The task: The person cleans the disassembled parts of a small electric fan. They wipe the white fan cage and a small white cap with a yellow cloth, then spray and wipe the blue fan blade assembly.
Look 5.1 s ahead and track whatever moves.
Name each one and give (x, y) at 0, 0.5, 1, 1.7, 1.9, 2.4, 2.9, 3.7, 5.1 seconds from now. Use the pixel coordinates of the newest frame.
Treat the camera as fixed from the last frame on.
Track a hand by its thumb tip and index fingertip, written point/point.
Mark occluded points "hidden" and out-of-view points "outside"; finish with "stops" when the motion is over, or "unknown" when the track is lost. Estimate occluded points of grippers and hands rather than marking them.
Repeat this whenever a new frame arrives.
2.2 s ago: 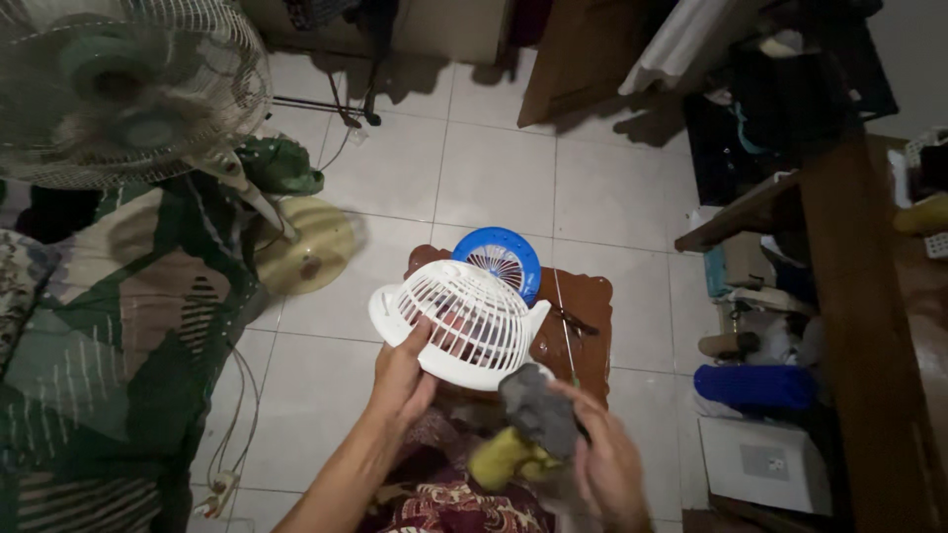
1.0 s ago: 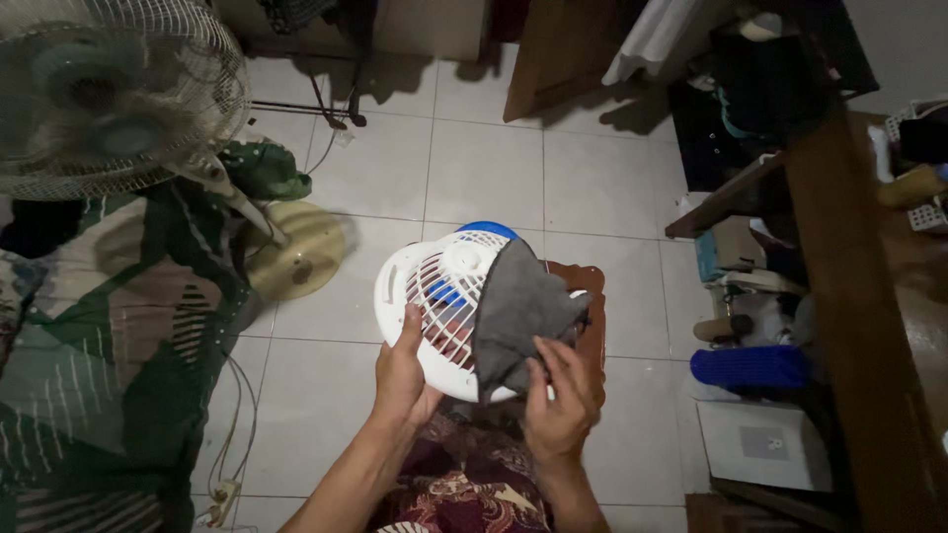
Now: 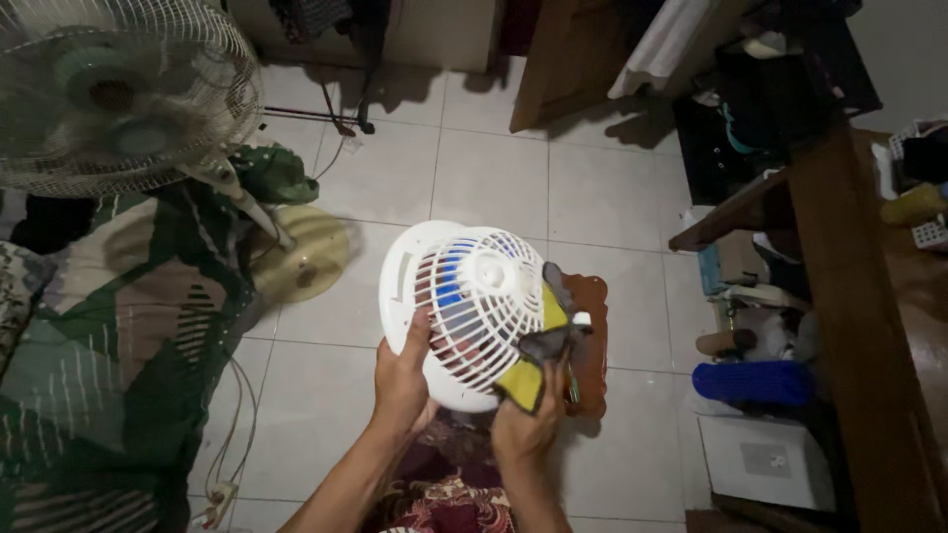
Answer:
white fan cage with clear blades: (471, 311) (475, 312) (478, 298) (484, 325) (478, 318) (493, 329) (488, 321) (497, 269) (534, 392)
yellow and gray cloth: (542, 343) (548, 344) (540, 362) (566, 331) (541, 376) (549, 283) (557, 298) (541, 319) (601, 475)
left hand: (419, 313)/(439, 299) (417, 325)/(434, 308) (441, 332)/(451, 321) (446, 342)/(457, 335) (439, 333)/(451, 329) (492, 363)/(491, 352) (468, 355)/(475, 346) (498, 314)/(501, 316) (563, 447)/(562, 419)
right hand: (520, 370)/(521, 354) (527, 366)/(553, 345) (526, 385)/(544, 347) (555, 358)/(549, 338) (523, 413)/(523, 388) (528, 282)/(528, 257) (558, 289)/(549, 284) (522, 361)/(520, 332) (610, 426)/(599, 441)

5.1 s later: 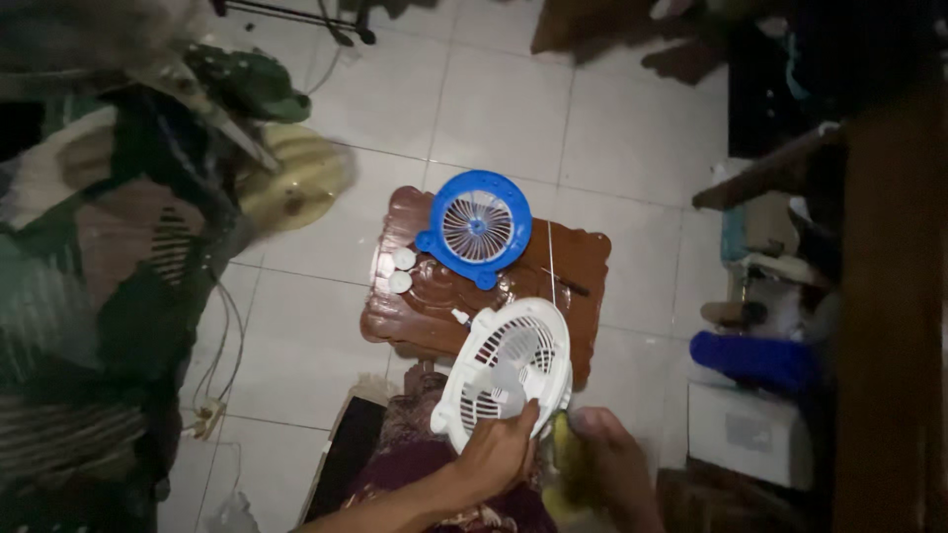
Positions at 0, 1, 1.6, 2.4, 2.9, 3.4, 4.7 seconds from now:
white fan cage with clear blades: (507, 373) (550, 289) (542, 299) (534, 315) stops
yellow and gray cloth: (567, 466) (617, 320) (616, 319) (625, 344) (528, 417) (467, 461) (467, 461)
small white cap: (403, 259) (403, 259) (403, 259) (413, 246) (440, 305) (438, 386) (448, 396)
small blue spray bottle: (468, 321) (468, 321) (468, 321) (468, 321) (468, 321) (468, 321) (472, 438)
left hand: (530, 434)/(534, 405) (466, 269)/(460, 255) (444, 217)/(433, 210) (423, 261)/(419, 229) (458, 320)/(444, 295) (455, 403)/(443, 367) (422, 400)/(442, 381)
right hand: (585, 416)/(571, 428) (591, 301)/(592, 307) (586, 305)/(598, 311) (598, 334)/(627, 314) (536, 400)/(536, 385) (444, 427)/(438, 426) (458, 441)/(472, 403)

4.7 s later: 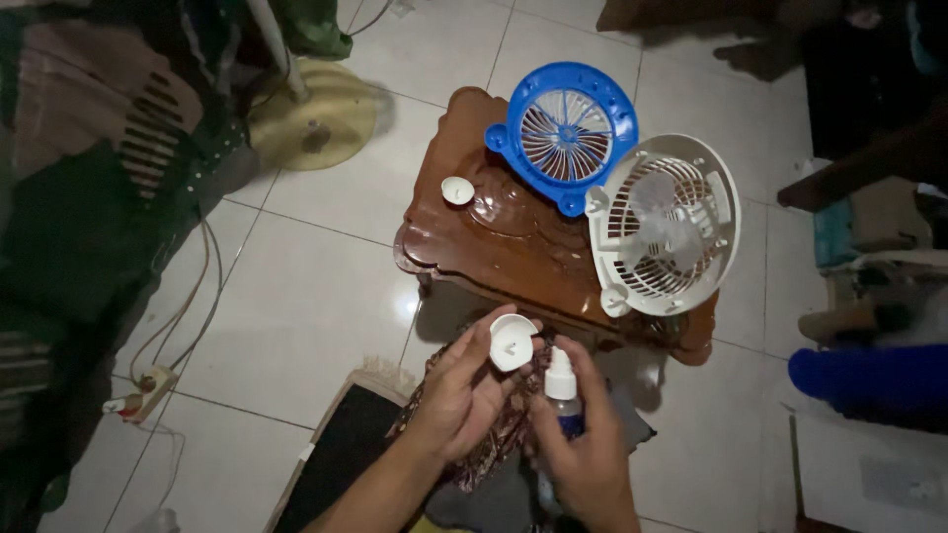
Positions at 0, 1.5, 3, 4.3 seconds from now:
yellow and gray cloth: (518, 481) (518, 481) (518, 481) (524, 457)
small white cap: (511, 342) (488, 392) (482, 286) (520, 383)
small blue spray bottle: (563, 400) (562, 431) (549, 235) (554, 266)
left hand: (478, 327)/(509, 309) (501, 354)/(505, 359) (456, 267)/(487, 258) (504, 355)/(523, 353)
right hand: (537, 404)/(567, 339) (537, 419)/(569, 368) (539, 261)/(552, 220) (629, 460)/(624, 460)

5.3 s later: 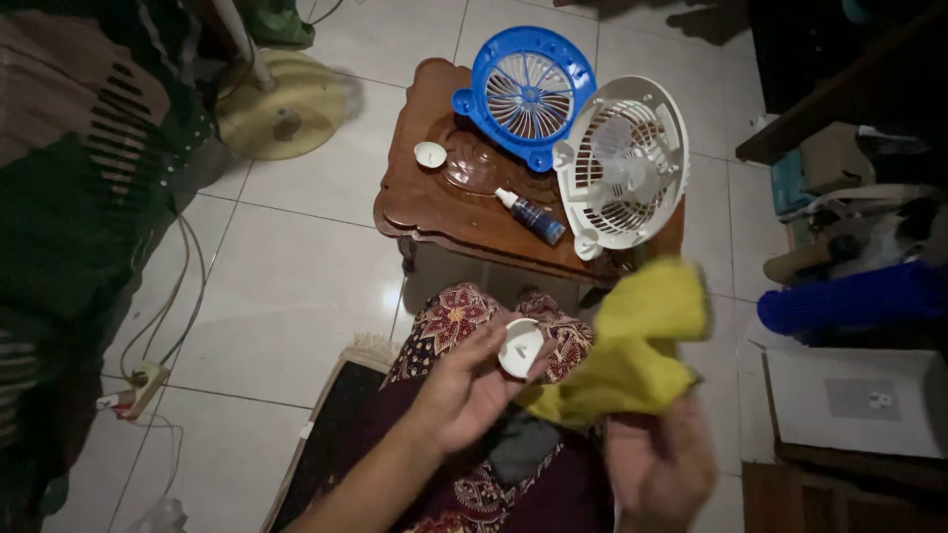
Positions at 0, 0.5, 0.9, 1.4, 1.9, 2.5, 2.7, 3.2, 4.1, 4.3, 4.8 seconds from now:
yellow and gray cloth: (615, 363) (564, 366) (548, 372) (571, 415) (572, 392) (558, 375) (560, 370) (512, 330) (491, 376) (488, 374) (502, 387)
small white cap: (521, 348) (532, 372) (539, 386) (524, 389) (564, 377) (602, 366) (600, 376) (557, 393) (565, 418) (550, 426) (533, 400)
left hand: (495, 328)/(520, 315) (539, 384)/(550, 343) (561, 430)/(541, 341) (535, 427)/(527, 323) (539, 455)/(603, 330) (545, 449)/(550, 439) (530, 425)/(538, 399) (471, 297)/(504, 307) (552, 431)/(565, 387) (545, 446)/(558, 390) (536, 438)/(530, 363)
right hand: (675, 398)/(656, 344) (545, 406)/(560, 383) (587, 404)/(565, 375) (582, 448)/(578, 402) (554, 422)/(560, 372) (643, 370)/(616, 337) (640, 381)/(615, 344) (579, 396)/(566, 362) (592, 412)/(565, 382) (577, 413)/(551, 387) (579, 428)/(558, 386)

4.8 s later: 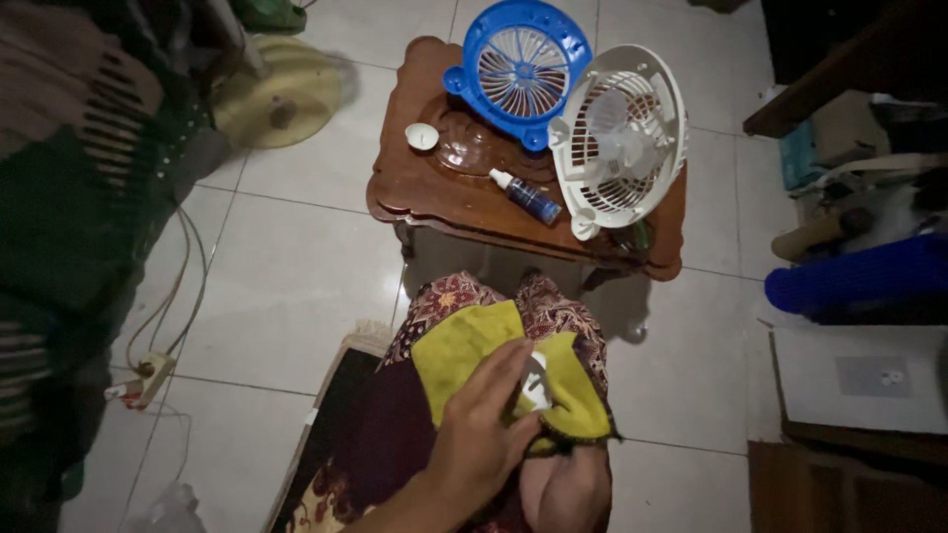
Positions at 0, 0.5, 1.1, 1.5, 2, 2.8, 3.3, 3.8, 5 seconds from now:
yellow and gray cloth: (504, 370) (495, 373) (496, 377) (476, 365) (474, 352) (461, 359) (464, 359) (461, 358) (461, 379)
small white cap: (535, 382) (536, 401) (538, 425) (515, 432) (531, 395) (522, 401) (524, 396) (528, 408) (476, 398)
left hand: (538, 421)/(529, 345) (533, 468)/(538, 395) (529, 477)/(542, 387) (500, 476)/(519, 401) (514, 435)/(530, 371) (540, 437)/(523, 360) (541, 437)/(523, 368) (537, 449)/(533, 379) (469, 361)/(505, 377)
right hand: (583, 409)/(561, 367) (555, 404)/(541, 375) (571, 369)/(543, 358) (542, 370)/(520, 364) (577, 342)/(564, 340) (540, 376)/(544, 349) (555, 393)/(538, 355) (558, 350)/(548, 343) (469, 469)/(521, 371)

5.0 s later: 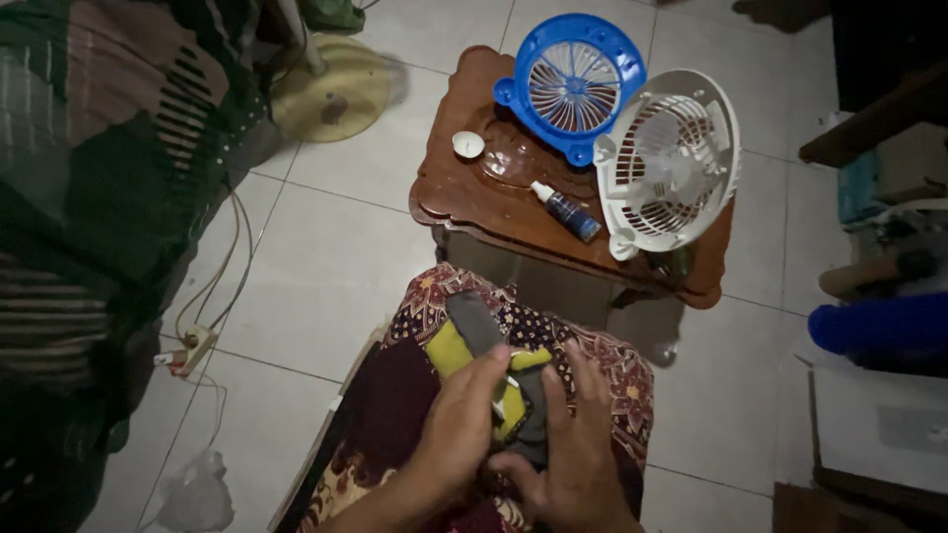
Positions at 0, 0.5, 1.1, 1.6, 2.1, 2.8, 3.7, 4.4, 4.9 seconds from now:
yellow and gray cloth: (492, 370) (476, 366) (473, 354) (460, 358) (507, 406) (522, 387) (509, 407) (504, 414) (508, 404)
small white cap: (504, 391) (518, 367) (512, 369) (520, 363) (524, 367) (507, 381) (505, 360) (512, 369) (516, 367)
left hand: (500, 354)/(532, 375) (485, 344)/(513, 351) (498, 333)/(526, 369) (495, 336)/(518, 367) (493, 344)/(543, 352) (498, 339)/(531, 359) (493, 369)/(530, 350) (489, 354)/(523, 339) (507, 367)/(542, 354)
right hand: (493, 456)/(553, 367) (501, 454)/(527, 387) (511, 442)/(529, 360) (502, 439)/(525, 385) (479, 448)/(534, 376) (525, 427)/(521, 374) (504, 428)/(512, 384) (498, 436)/(507, 387) (513, 427)/(530, 376)

